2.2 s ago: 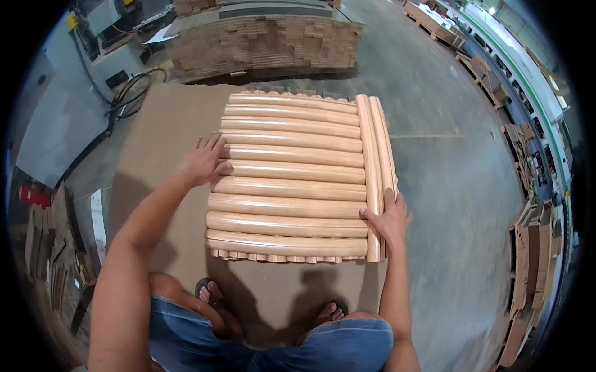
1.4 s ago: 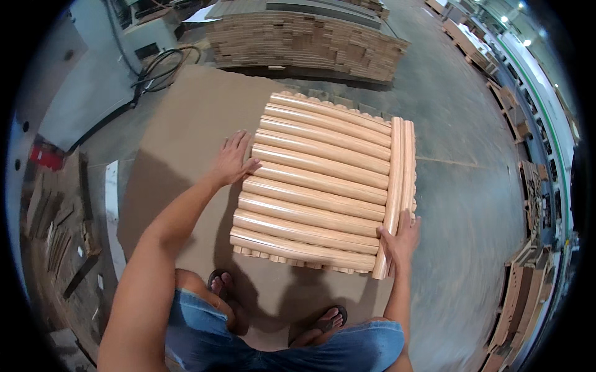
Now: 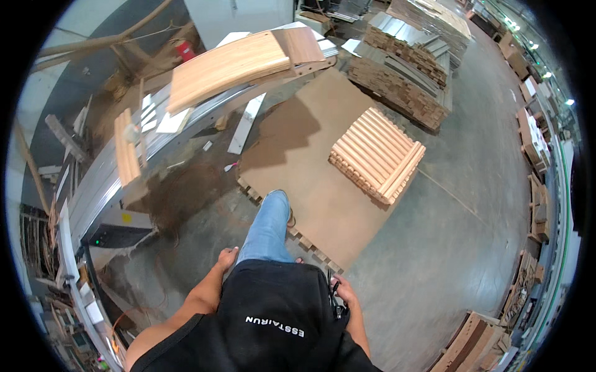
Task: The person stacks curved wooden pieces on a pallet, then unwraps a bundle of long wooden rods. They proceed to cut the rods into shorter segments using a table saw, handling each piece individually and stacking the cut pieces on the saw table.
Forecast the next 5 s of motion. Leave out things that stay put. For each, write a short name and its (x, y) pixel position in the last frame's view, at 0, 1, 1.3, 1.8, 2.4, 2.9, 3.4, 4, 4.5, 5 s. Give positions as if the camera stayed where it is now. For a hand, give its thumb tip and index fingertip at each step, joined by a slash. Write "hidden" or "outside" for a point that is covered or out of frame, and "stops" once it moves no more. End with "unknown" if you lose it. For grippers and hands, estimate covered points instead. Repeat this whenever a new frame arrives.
left hand: (237, 248)/(235, 253) (96, 368)/(92, 356) (88, 355)/(86, 343) (77, 301)/(81, 292) (120, 222)/(123, 219) (114, 201)/(117, 196) (130, 183)/(132, 167) (130, 165)/(129, 151) (128, 108)/(136, 108) (121, 112)/(137, 111)
right hand: (331, 279)/(334, 276) (308, 314)/(310, 310) (285, 320)/(290, 317) (278, 273)/(280, 276) (144, 182)/(151, 171) (154, 178)/(162, 182) (156, 185)/(166, 182) (158, 186)/(169, 187) (147, 192)/(161, 193) (148, 194)/(162, 194)

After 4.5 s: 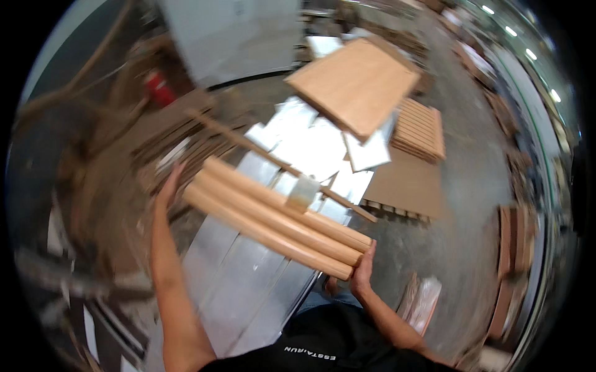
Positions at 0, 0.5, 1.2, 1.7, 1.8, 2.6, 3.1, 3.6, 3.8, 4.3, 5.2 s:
bunch of short rounded wooden pieces: (277, 221) (275, 223) (294, 262) (391, 284) (410, 284) (472, 249) (479, 216) (491, 195) (495, 192) (487, 169) (474, 119)
left hand: (180, 164)/(181, 162) (184, 171)/(200, 163) (159, 246)/(185, 216) (301, 303)/(298, 226) (352, 294)/(342, 225) (461, 207)/(460, 193) (479, 175)/(458, 163) (490, 156)/(474, 148) (493, 153)/(479, 147) (483, 127)/(472, 129) (472, 80)/(463, 89)
right hand: (369, 249)/(371, 240) (367, 251)/(367, 241) (385, 262)/(379, 252) (439, 284)/(434, 274) (446, 291)/(441, 281) (476, 288)/(470, 281) (485, 263)/(479, 257) (495, 237)/(490, 232) (498, 236)/(493, 232) (496, 228)/(490, 226) (493, 180)/(487, 183)

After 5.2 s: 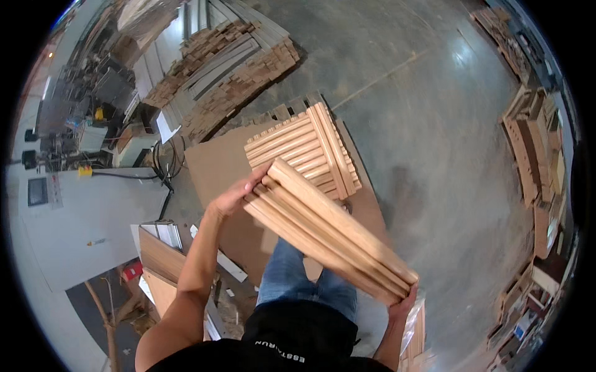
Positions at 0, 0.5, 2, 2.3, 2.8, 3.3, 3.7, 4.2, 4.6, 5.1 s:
bunch of short rounded wooden pieces: (328, 232) (309, 192) (304, 159) (303, 159) (303, 160) (303, 159) (306, 157) (309, 158) stops
left hand: (249, 182)/(272, 165) (274, 130)/(286, 131) (279, 132)/(269, 128) (300, 159)/(289, 154) (298, 162)/(288, 161) (298, 165)/(288, 159) (302, 164)/(294, 157) (296, 149)/(288, 146) (316, 99)/(314, 101) (308, 105)/(307, 102)
right hand: (416, 285)/(410, 276) (374, 268)/(374, 263) (354, 203)/(359, 205) (317, 169)/(320, 165) (309, 178)/(313, 169) (309, 176)/(311, 171) (332, 158)/(340, 152) (349, 156)/(356, 151) (365, 207)/(365, 208) (357, 206)/(356, 207)

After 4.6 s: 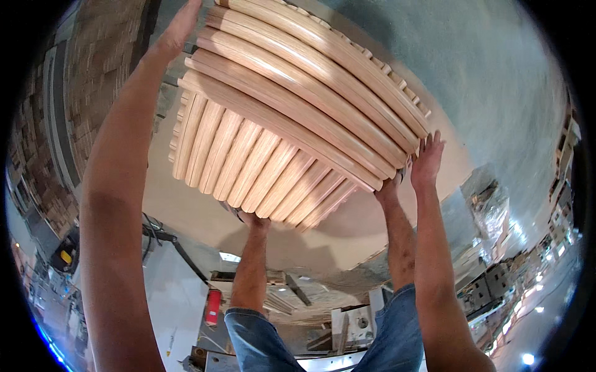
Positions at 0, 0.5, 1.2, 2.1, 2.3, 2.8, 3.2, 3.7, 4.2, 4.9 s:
bunch of short rounded wooden pieces: (300, 108) (300, 107) (293, 110) (299, 118) (311, 112) (327, 125) stops
left hand: outside (193, 11)/(198, 8) (175, 41)/(192, 46) (296, 150)/(288, 152) (301, 135)/(293, 144) (329, 249)/(319, 237) (284, 335)/(271, 314) (389, 361)/(364, 333) (439, 351)/(425, 336) (495, 268)/(484, 252)
right hand: (445, 139)/(435, 131) (434, 147)/(423, 138) (413, 166)/(395, 154) (449, 236)/(439, 231) (426, 297)/(415, 298) (397, 324)/(385, 324) (388, 345)/(378, 339) (384, 345)/(377, 338) (402, 344)/(395, 338) (430, 348)/(425, 342)

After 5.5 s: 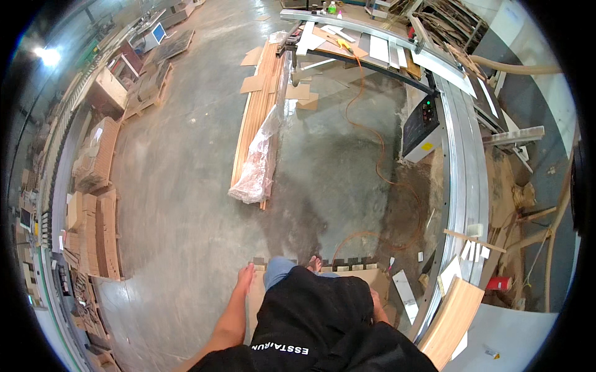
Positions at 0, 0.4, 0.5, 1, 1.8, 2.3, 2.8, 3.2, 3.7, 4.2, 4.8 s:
left hand: (251, 264)/(253, 267) (281, 224)/(279, 229) (277, 221)/(276, 227) (268, 171)/(267, 176) (268, 170)/(269, 177) (267, 177)/(270, 182) (284, 158)/(288, 162) (283, 162)/(287, 167) (242, 185)/(237, 196) (247, 190)/(245, 201) (250, 203)/(249, 208)
right hand: (363, 287)/(359, 288) (369, 253)/(366, 256) (365, 237)/(362, 241) (339, 156)/(339, 161) (276, 108)/(279, 110) (270, 123)/(271, 122) (244, 168)/(240, 167) (243, 164)/(241, 163) (246, 164)/(240, 163) (258, 165)/(251, 165) (250, 164)/(245, 162)

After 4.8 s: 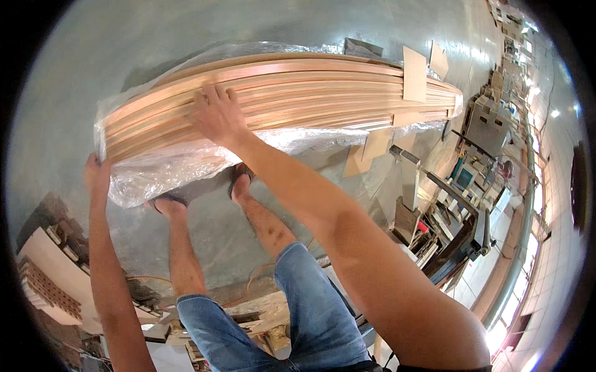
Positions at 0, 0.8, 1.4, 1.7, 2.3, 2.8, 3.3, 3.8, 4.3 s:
clear plastic wrap: (172, 169) (194, 160) stops
long wooden rod: hidden (292, 72) (313, 94) (343, 145) (367, 225) (465, 291) (454, 358) (389, 369) outside
left hand: (106, 159)/(99, 157) (97, 129)/(94, 118) (101, 179)/(103, 169) (120, 283)/(115, 279) outside outside/(89, 371) outside (116, 370)/(94, 362) (376, 370)/(380, 370)
right hand: (194, 116)/(198, 93) (180, 99)/(191, 79) (188, 150)/(205, 123) (214, 253)/(221, 213) (325, 275)/(324, 263) outside outside outside outside

